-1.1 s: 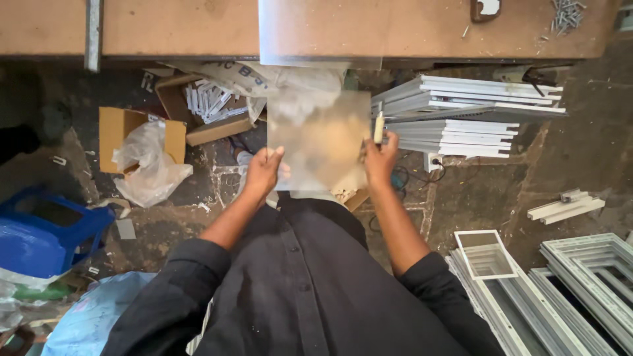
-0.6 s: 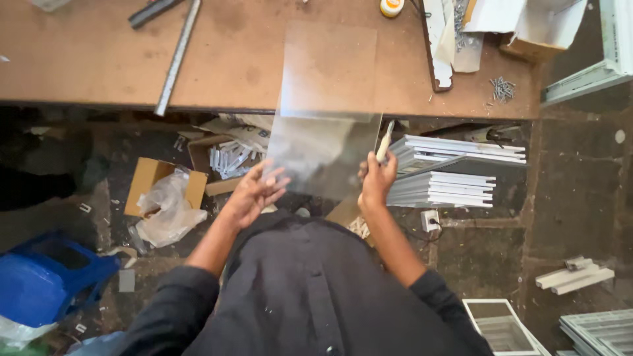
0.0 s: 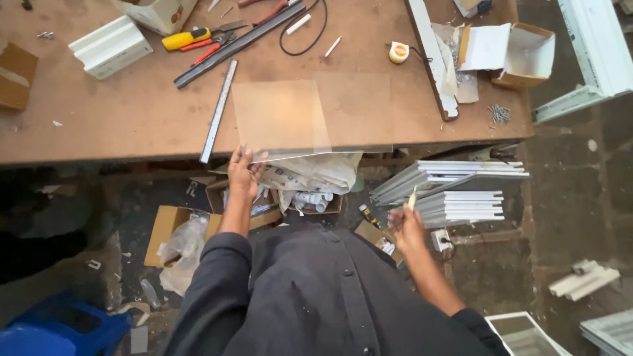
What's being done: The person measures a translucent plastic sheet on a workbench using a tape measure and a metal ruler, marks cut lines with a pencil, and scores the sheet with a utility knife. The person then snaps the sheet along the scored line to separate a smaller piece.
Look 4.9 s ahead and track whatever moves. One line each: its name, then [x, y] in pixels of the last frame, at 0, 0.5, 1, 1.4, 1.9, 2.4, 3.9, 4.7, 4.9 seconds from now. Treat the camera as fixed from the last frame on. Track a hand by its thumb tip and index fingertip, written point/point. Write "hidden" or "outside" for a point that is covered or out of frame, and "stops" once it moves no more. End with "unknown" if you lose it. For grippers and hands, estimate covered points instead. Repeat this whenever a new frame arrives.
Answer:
translucent plastic sheet: [281, 120] [264, 111] [232, 104] [189, 79] [200, 78] [191, 72] [253, 111] [243, 100] [242, 97]
metal ruler: [219, 111] [219, 111] [219, 111] [219, 111] [211, 105] [186, 84] [158, 80] stops
cream-handled cutting tool: [411, 203] [398, 262] [401, 270] [406, 248] [401, 258] [398, 268] [394, 266] [400, 280] [402, 285]
left hand: [250, 148]/[246, 140] [220, 130]/[222, 130] [179, 125]/[182, 126] [158, 103]/[158, 102] [183, 103]/[174, 102] [174, 104]/[172, 111] [270, 173]/[272, 142] [267, 144]/[261, 120] [272, 141]/[256, 113]
right hand: [406, 202]/[404, 203] [393, 259]/[391, 260] [394, 267]/[393, 267] [398, 249]/[399, 248] [394, 257]/[394, 255] [390, 267]/[390, 266] [386, 265]/[386, 264] [392, 280]/[391, 278] [394, 285]/[394, 283]

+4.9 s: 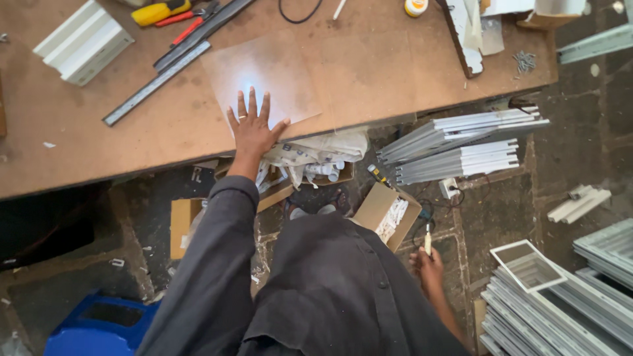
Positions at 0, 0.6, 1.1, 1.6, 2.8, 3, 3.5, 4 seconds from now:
translucent plastic sheet: [261, 85] [252, 80] [259, 98] [266, 95] stops
translucent plastic sheet: [368, 81] [368, 81] [368, 81] [364, 83] [357, 76] stops
cream-handled cutting tool: [428, 243] [437, 251] [431, 244] [469, 165] [431, 129] [421, 116] [416, 64] [418, 65]
left hand: [288, 121]/[266, 93] [278, 117]/[259, 89] [293, 131]/[273, 104] [372, 137]/[373, 105] [372, 124]/[365, 93] [361, 143]/[347, 120] [303, 264]/[286, 265] [300, 251]/[304, 258]
right hand: [421, 245]/[420, 242] [430, 257]/[430, 251] [425, 242]/[424, 240] [464, 170]/[464, 164] [432, 137]/[431, 130] [422, 122]/[419, 123] [418, 82]/[427, 63] [405, 138]/[410, 130]

